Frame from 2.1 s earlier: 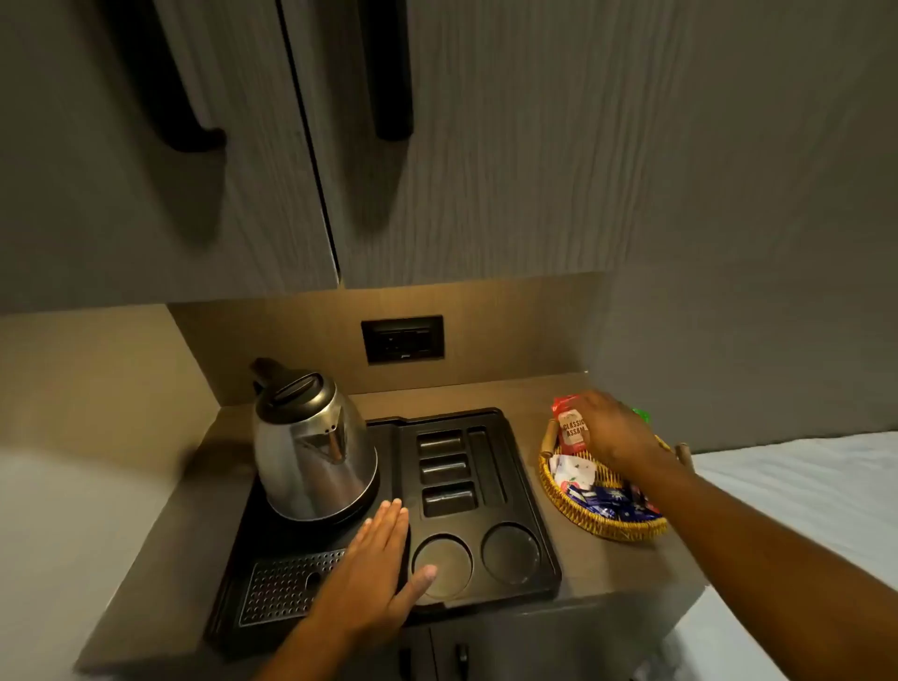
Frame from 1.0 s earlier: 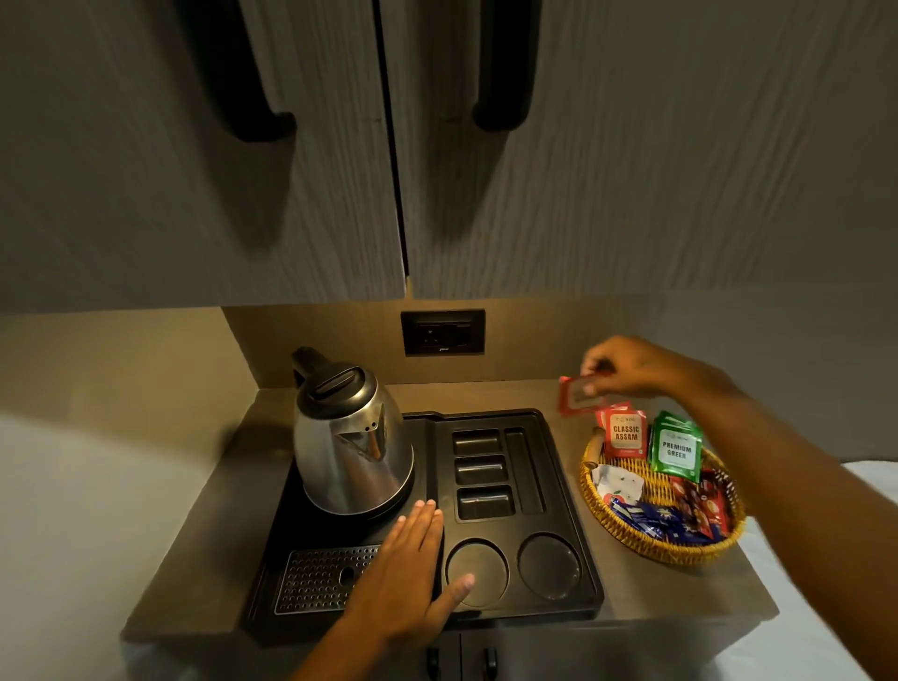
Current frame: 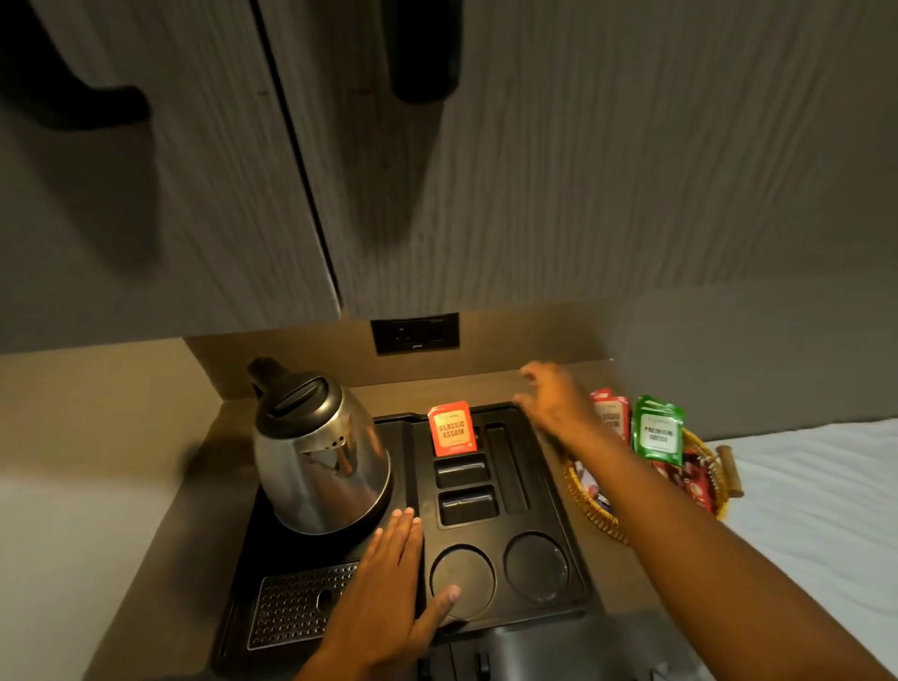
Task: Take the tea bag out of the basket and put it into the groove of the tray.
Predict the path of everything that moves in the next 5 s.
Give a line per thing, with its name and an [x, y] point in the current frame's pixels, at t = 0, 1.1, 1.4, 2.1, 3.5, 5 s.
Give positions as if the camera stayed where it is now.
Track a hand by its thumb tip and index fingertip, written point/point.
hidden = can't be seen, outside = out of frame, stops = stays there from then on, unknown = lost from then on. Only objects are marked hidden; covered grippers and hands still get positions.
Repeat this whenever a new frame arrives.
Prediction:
green Premium Green tea bag: [658, 434] [501, 430] [457, 458] stops
white sachet with red logo: [585, 479] [585, 479] [590, 477] [600, 473] [461, 503] [461, 503]
blue sachet: [640, 509] [640, 509] [640, 509] [640, 509] [629, 507] [498, 450]
right hand: [534, 397]/[536, 375] [506, 429]/[506, 423] [461, 460]/[459, 446] [607, 491]/[603, 462] [648, 524]/[619, 492] [635, 466]/[657, 463]

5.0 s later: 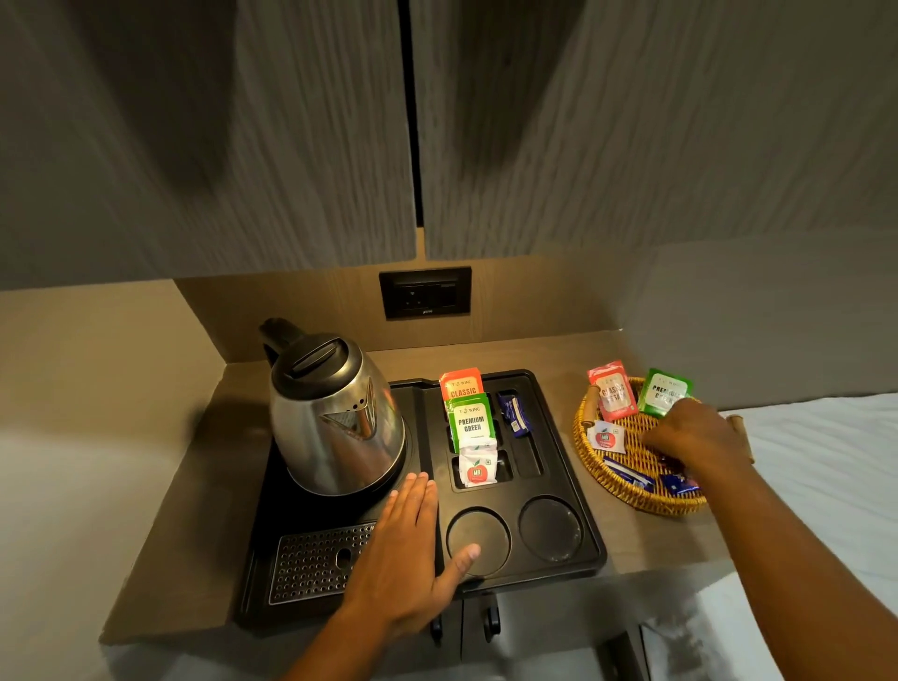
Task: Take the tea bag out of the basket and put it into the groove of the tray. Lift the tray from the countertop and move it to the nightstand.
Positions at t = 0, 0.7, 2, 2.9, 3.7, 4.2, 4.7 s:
red Classic Assam tea bag: [462, 385] [462, 385] [455, 399] outside hidden hidden outside
green Premium Green tea bag: [471, 421] [471, 421] [464, 436] outside hidden hidden outside
white sachet with red logo: [477, 466] [477, 466] [469, 483] outside hidden hidden outside
blue sachet: [515, 414] [515, 414] [509, 426] outside hidden hidden outside
red coffee sachet: hidden [648, 413] [515, 467] outside hidden hidden outside
black plastic tray: [425, 491] [425, 491] [415, 507] [866, 656] hidden hidden outside
steel electric kettle: [335, 417] [335, 417] [322, 430] [733, 445] hidden hidden outside
left hand: [474, 544]/[434, 472] [475, 544]/[433, 473] [260, 486]/[250, 509] [591, 485]/[576, 523] outside unknown
right hand: [646, 433]/[668, 430] [645, 424]/[662, 427] [550, 443]/[548, 483] outside unknown

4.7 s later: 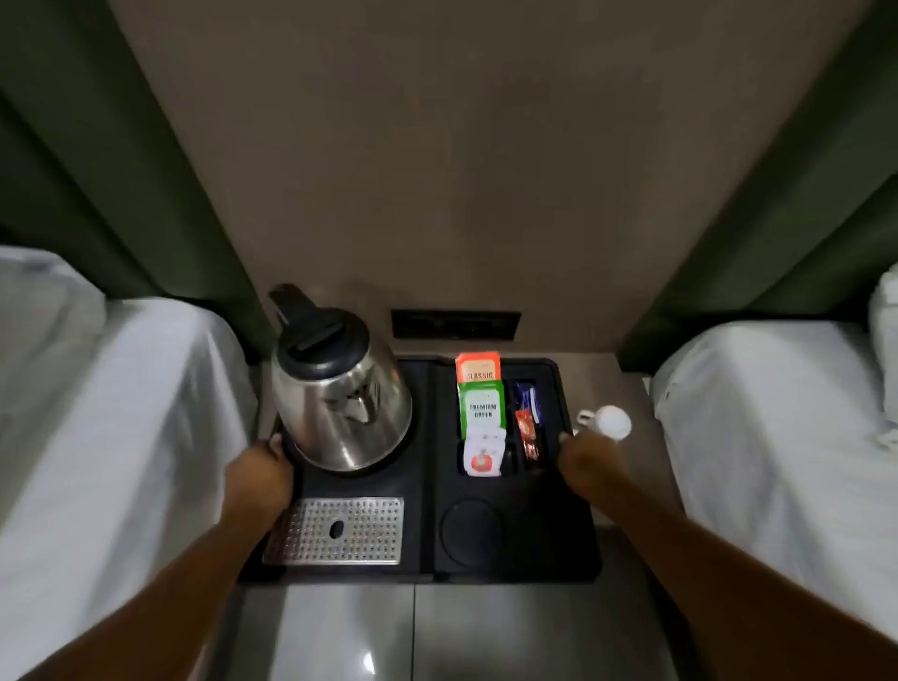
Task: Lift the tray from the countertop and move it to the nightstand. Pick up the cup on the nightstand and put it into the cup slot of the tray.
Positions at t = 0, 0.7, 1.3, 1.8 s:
red Classic Assam tea bag: [478, 368] [465, 384] stops
white sachet with red logo: [484, 452] [467, 445] stops
blue sachet: [528, 399] [502, 409] stops
red coffee sachet: [528, 434] [499, 434] stops
black plastic tray: [425, 470] [424, 448] [449, 442] [449, 442]
steel electric kettle: [340, 393] [369, 399] stops
left hand: [272, 439]/[277, 469] [314, 433]/[315, 452] [569, 502]/[567, 454] [572, 463]/[573, 433]
right hand: [569, 437]/[569, 453] [525, 445]/[532, 452] [604, 439]/[612, 399] [594, 438]/[604, 402]

